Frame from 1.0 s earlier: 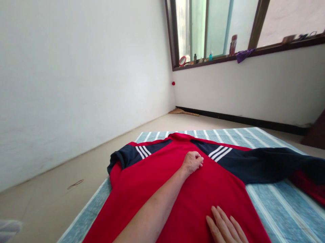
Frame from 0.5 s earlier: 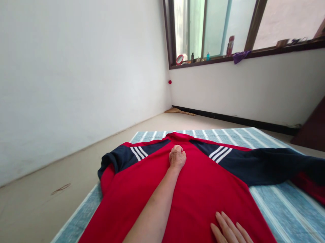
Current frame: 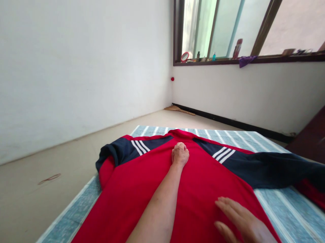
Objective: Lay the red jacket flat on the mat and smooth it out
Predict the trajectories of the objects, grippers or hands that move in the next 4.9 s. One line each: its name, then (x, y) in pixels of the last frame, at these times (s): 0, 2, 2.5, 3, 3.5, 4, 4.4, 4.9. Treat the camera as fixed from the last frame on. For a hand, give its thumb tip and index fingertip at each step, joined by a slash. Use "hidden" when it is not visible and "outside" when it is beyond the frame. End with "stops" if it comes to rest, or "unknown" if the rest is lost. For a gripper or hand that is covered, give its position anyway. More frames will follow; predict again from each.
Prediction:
left hand: (185, 150)/(187, 150) (180, 144)/(176, 141) (181, 145)/(178, 142) (183, 146)/(180, 143) (181, 148)/(179, 142) (181, 148)/(182, 142) (177, 141)/(174, 132) (184, 150)/(185, 148)

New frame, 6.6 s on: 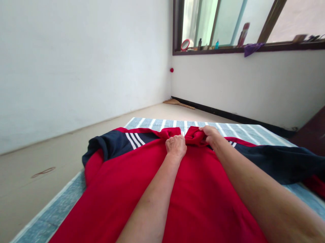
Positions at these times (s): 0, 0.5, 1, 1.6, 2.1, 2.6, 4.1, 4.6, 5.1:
left hand: (184, 144)/(186, 141) (182, 152)/(184, 146) (186, 137)/(188, 136) (186, 139)/(188, 130) (185, 135)/(187, 132) (189, 142)/(196, 137) (202, 139)/(199, 142) (202, 140)/(199, 137) (201, 140)/(194, 126)

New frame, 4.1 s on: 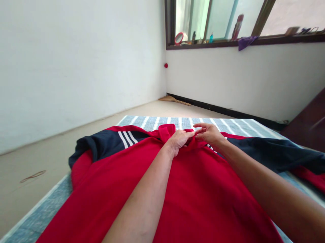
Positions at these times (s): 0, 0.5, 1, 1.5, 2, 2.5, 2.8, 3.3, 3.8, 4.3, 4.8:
left hand: (195, 136)/(192, 139) (194, 137)/(191, 134) (194, 137)/(187, 123) (195, 138)/(190, 120) (191, 139)/(194, 141) (187, 137)/(190, 140) (181, 131)/(183, 131) (170, 128)/(172, 126) (174, 136)/(173, 130) (182, 137)/(178, 131) (181, 135)/(175, 131)
right hand: (197, 139)/(192, 128) (200, 138)/(196, 129) (197, 132)/(189, 129) unknown

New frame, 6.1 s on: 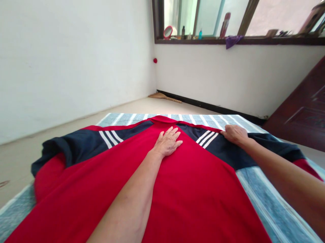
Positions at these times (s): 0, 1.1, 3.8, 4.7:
red jacket with navy sleeves: (157, 189) (158, 184) hidden (150, 179)
right hand: (222, 131)/(225, 132) (202, 141)/(203, 136) unknown

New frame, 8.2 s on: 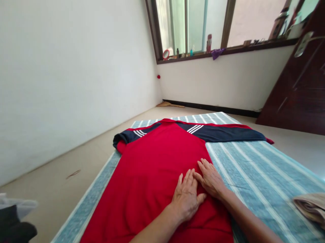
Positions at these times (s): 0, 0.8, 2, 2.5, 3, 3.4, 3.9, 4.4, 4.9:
left hand: (206, 193)/(198, 175) (198, 204)/(191, 182) (185, 183)/(176, 169) (170, 179)/(161, 170) (159, 179)/(151, 170) (151, 180)/(142, 171) stops
right hand: (194, 173)/(197, 163) (197, 173)/(197, 163) (200, 172)/(200, 165) stops

